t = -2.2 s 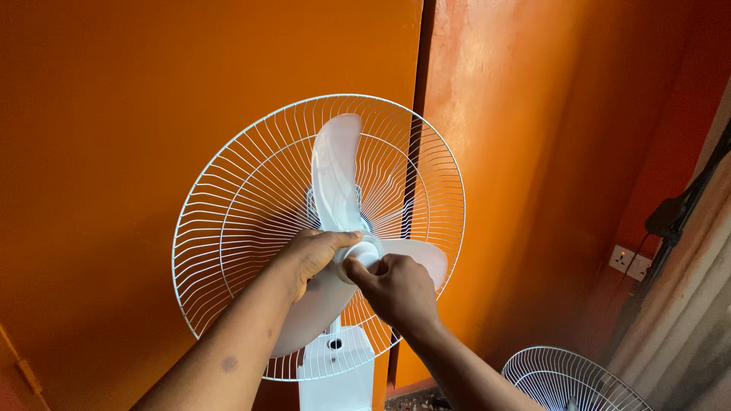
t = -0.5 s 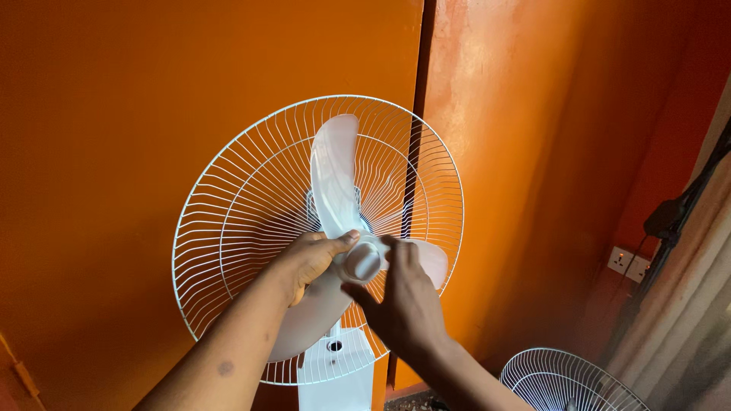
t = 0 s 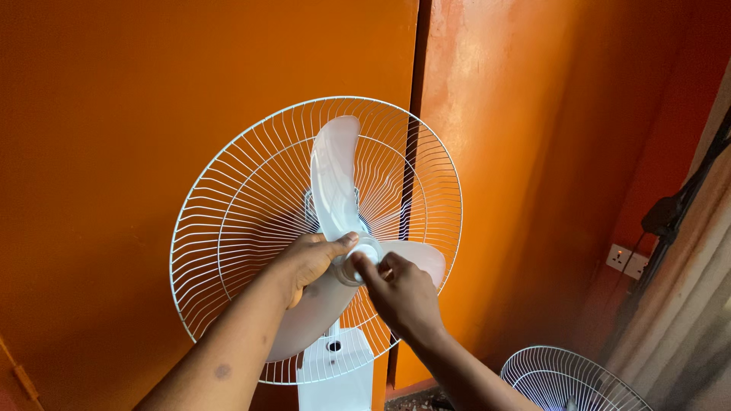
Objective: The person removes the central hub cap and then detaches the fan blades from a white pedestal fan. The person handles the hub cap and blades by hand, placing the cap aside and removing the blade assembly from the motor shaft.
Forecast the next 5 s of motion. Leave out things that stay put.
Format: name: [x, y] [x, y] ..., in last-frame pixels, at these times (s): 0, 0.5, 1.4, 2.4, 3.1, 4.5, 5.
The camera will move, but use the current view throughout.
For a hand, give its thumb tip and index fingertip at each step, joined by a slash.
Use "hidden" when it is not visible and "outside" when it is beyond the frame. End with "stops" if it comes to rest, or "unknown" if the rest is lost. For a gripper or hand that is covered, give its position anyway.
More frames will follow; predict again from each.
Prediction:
left hand: [355, 234]/[342, 252] [356, 234]/[341, 251] [368, 251]/[336, 251] [367, 247]/[349, 248] [363, 238]/[346, 232] [347, 230]/[334, 227] [347, 229]/[333, 227]
right hand: [355, 257]/[377, 276] [374, 254]/[385, 250] [376, 244]/[369, 299] [343, 266]/[376, 272] [348, 284]/[370, 254] [370, 247]/[370, 290] [343, 291]/[354, 247]

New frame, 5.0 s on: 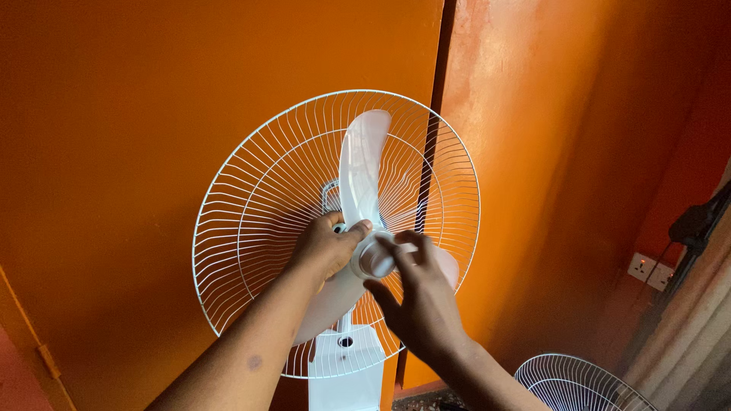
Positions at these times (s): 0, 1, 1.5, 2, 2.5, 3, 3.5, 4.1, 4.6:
left hand: [369, 225]/[354, 222] [370, 224]/[354, 221] [371, 226]/[355, 223] [371, 225]/[354, 223] [370, 225]/[353, 222] [368, 225]/[345, 221] [379, 228]/[358, 226] [389, 254]/[362, 225] [374, 249]/[351, 219]
right hand: [366, 286]/[378, 242] [365, 292]/[369, 246] [372, 252]/[400, 273] [375, 282]/[367, 255] [391, 246]/[401, 285] [369, 283]/[367, 248] [361, 258]/[396, 285] [403, 233]/[375, 295] [357, 293]/[386, 240]

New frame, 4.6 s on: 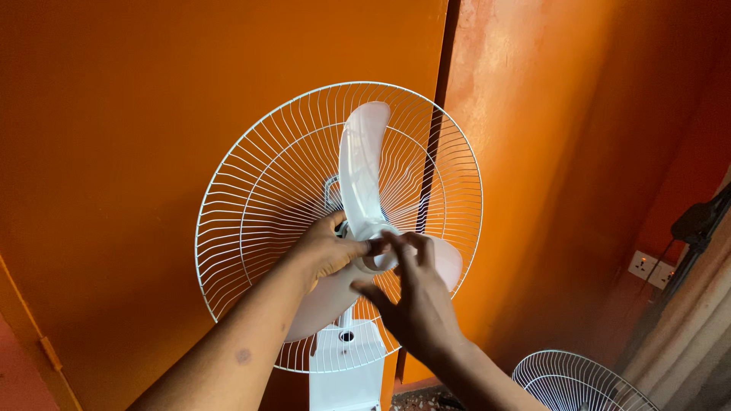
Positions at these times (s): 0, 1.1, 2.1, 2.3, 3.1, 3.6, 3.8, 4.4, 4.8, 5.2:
left hand: [376, 245]/[353, 214] [384, 245]/[355, 220] [385, 243]/[358, 221] [385, 245]/[355, 220] [383, 238]/[359, 224] [380, 236]/[358, 220] [381, 227]/[364, 222] [379, 267]/[365, 231] [377, 264]/[367, 227] [371, 247]/[362, 231]
right hand: [358, 288]/[388, 235] [387, 242]/[411, 238] [404, 236]/[372, 284] [385, 242]/[408, 253] [405, 242]/[377, 281] [361, 273]/[407, 231] [369, 272]/[392, 246] [404, 238]/[390, 274] [382, 275]/[375, 245] [365, 265]/[402, 259]

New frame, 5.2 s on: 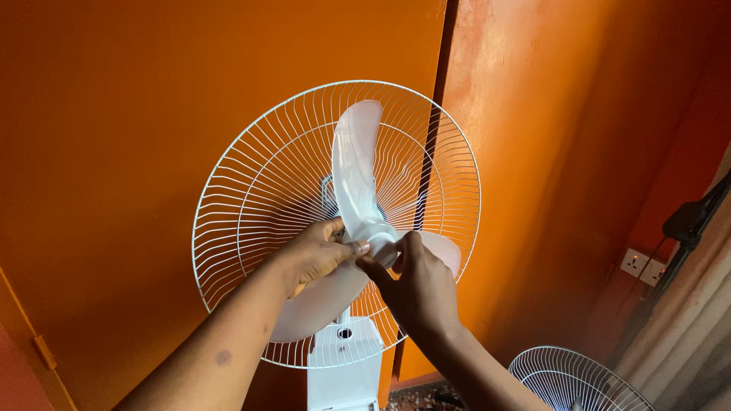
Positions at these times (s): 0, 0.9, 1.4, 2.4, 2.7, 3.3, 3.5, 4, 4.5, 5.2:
right hand: [362, 265]/[398, 259] [367, 286]/[380, 246] [399, 232]/[377, 275] [368, 252]/[398, 257] [387, 245]/[393, 279] [364, 263]/[392, 252] [376, 245]/[389, 278] [376, 251]/[414, 243] [370, 247]/[394, 262] [371, 276]/[384, 246]

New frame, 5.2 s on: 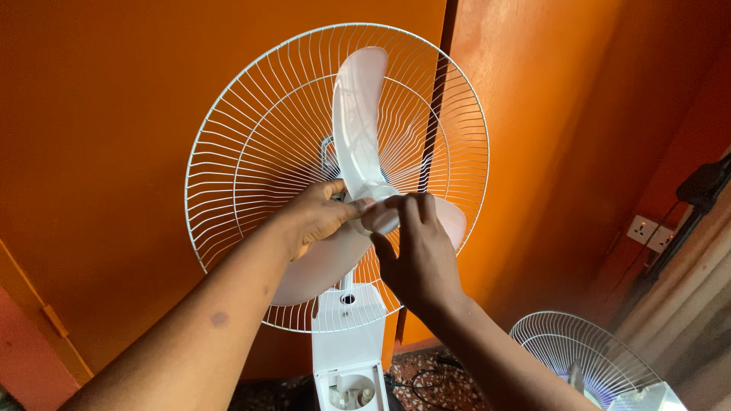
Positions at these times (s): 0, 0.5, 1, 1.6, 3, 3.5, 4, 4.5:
right hand: [376, 239]/[390, 207] [403, 198]/[383, 250] [378, 243]/[381, 201] [397, 192]/[388, 248] [374, 243]/[382, 194] [376, 212]/[400, 243] [371, 238]/[383, 203] [392, 204]/[397, 240]

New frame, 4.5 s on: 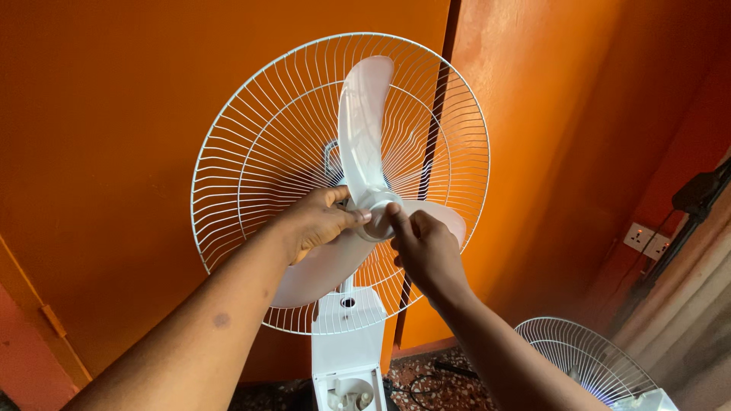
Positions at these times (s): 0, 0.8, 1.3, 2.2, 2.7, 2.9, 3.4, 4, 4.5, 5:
white round hub cap: [382, 218] [381, 218] [383, 219] [383, 217] [384, 216] [387, 217] [394, 214] [396, 209] [377, 216] [372, 209]
translucent white three-blade fan rotor: [376, 212] [375, 212] [376, 212] [375, 211] [375, 210] [379, 211] [378, 209] [364, 203] [358, 208] [350, 203]
left hand: [370, 215]/[348, 194] [367, 213]/[352, 193] [370, 211]/[351, 193] [368, 209]/[355, 197] [367, 208]/[356, 199] [368, 209]/[362, 206] [362, 206]/[355, 201] [345, 209]/[327, 203] [332, 199]/[324, 216] [332, 210]/[316, 215]
right hand: [392, 209]/[397, 244] [371, 223]/[399, 222] [393, 209]/[408, 227] [386, 212]/[408, 219] [369, 221]/[401, 216] [383, 212]/[403, 240] [377, 219]/[399, 201] [390, 244]/[382, 212] [367, 204]/[385, 238] [400, 193]/[358, 241]

